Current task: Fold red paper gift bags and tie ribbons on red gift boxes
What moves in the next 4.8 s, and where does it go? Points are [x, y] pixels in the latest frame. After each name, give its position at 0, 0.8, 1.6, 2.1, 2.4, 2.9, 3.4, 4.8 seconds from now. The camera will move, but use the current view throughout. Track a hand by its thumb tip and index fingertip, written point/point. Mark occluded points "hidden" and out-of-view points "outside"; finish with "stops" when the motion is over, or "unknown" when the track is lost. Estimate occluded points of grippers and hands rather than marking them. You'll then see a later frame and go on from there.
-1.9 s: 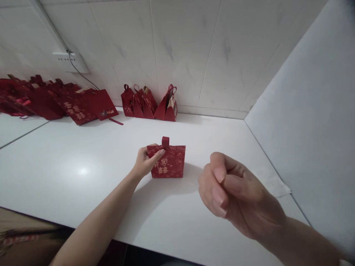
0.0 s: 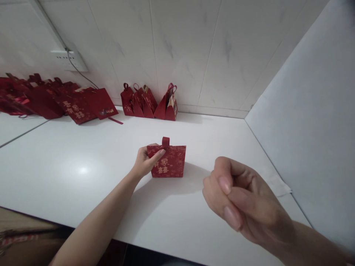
right hand: [221, 189]/[228, 193] [224, 195]/[229, 201] [214, 208]/[234, 216] [212, 208]/[230, 217] [210, 209]/[229, 215] [238, 186]/[237, 208] [234, 188]/[230, 209] [220, 189]/[210, 181]

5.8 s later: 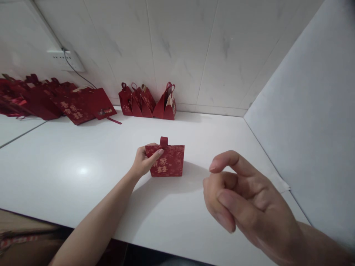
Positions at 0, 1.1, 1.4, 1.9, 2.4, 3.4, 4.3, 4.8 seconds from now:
red floral gift bag with gold characters: [167, 160] [169, 147] [167, 144] [166, 145] [168, 142] [171, 144] [171, 141] [173, 150]
left hand: [162, 151]/[156, 158] [158, 143]/[164, 151] [156, 140]/[163, 147] [156, 144]/[169, 148] [156, 142]/[160, 140] [171, 160]/[159, 134] [156, 143]/[165, 141] [159, 145]/[166, 141]
right hand: [216, 192]/[214, 177] [181, 155]/[178, 145] [182, 158]/[184, 139] [180, 161]/[189, 137] [184, 159]/[186, 139] [183, 154]/[185, 160] [183, 151]/[180, 144] [182, 152]/[184, 150]

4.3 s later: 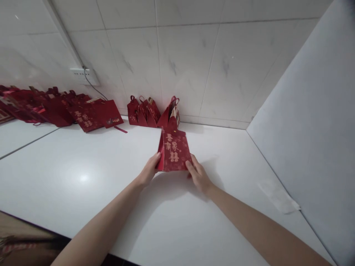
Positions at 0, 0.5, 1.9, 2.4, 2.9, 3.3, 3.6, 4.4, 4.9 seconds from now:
red floral gift bag with gold characters: [174, 151] [176, 160] [174, 170] [170, 166] [170, 166] [170, 166] [170, 166] [168, 152] [169, 153]
left hand: [159, 152]/[169, 151] [163, 154]/[169, 150] [173, 163]/[171, 165] [168, 157]/[166, 158] [169, 158]/[167, 159] [169, 159]/[167, 159] [168, 159]/[167, 159] [160, 148]/[162, 145] [161, 148]/[164, 147]
right hand: [186, 161]/[183, 154] [185, 162]/[187, 160] [196, 158]/[189, 161] [188, 151]/[181, 150] [189, 152]/[183, 153] [189, 153]/[190, 152] [189, 153]/[187, 150] [191, 151]/[187, 137] [188, 145]/[183, 132]

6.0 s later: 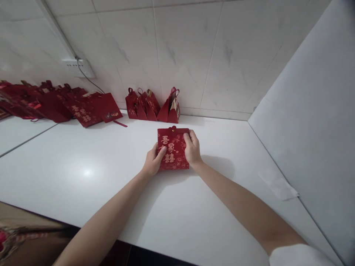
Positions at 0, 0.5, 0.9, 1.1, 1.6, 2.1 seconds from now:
red floral gift bag with gold characters: [173, 149] [173, 148] [174, 149] [173, 150] [172, 148] [153, 154]
left hand: [165, 147]/[166, 144] [165, 147]/[167, 145] [166, 147]/[167, 144] [166, 148]/[168, 144] [165, 149]/[163, 142] [141, 137]/[142, 135]
right hand: [186, 133]/[182, 135] [190, 134]/[182, 134] [181, 132]/[181, 133] [181, 133]/[180, 133] [180, 135]/[179, 134] [174, 145]/[164, 147]

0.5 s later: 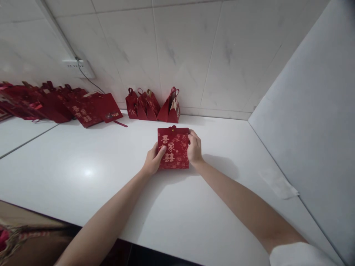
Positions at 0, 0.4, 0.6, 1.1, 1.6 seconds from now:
red floral gift bag with gold characters: [173, 148] [174, 149] [173, 150] [172, 147] [153, 154]
left hand: [165, 147]/[167, 144] [166, 147]/[167, 144] [166, 147]/[168, 144] [165, 149]/[163, 141] [141, 136]/[143, 135]
right hand: [190, 134]/[182, 133] [181, 132]/[181, 132] [181, 133]/[180, 133] [180, 135]/[179, 133] [174, 144]/[164, 147]

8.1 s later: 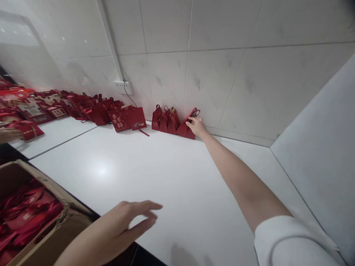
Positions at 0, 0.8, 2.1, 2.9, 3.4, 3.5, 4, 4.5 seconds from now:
red and cream gift box with cartoon couple: [198, 126] [196, 126] [205, 168] stops
right hand: [188, 123]/[188, 119] [203, 127]/[201, 127] [221, 159]/[218, 160] [220, 149]/[214, 152] [210, 146]/[202, 142] [210, 147]/[202, 146] [208, 157]/[206, 159] [207, 154]/[206, 157]

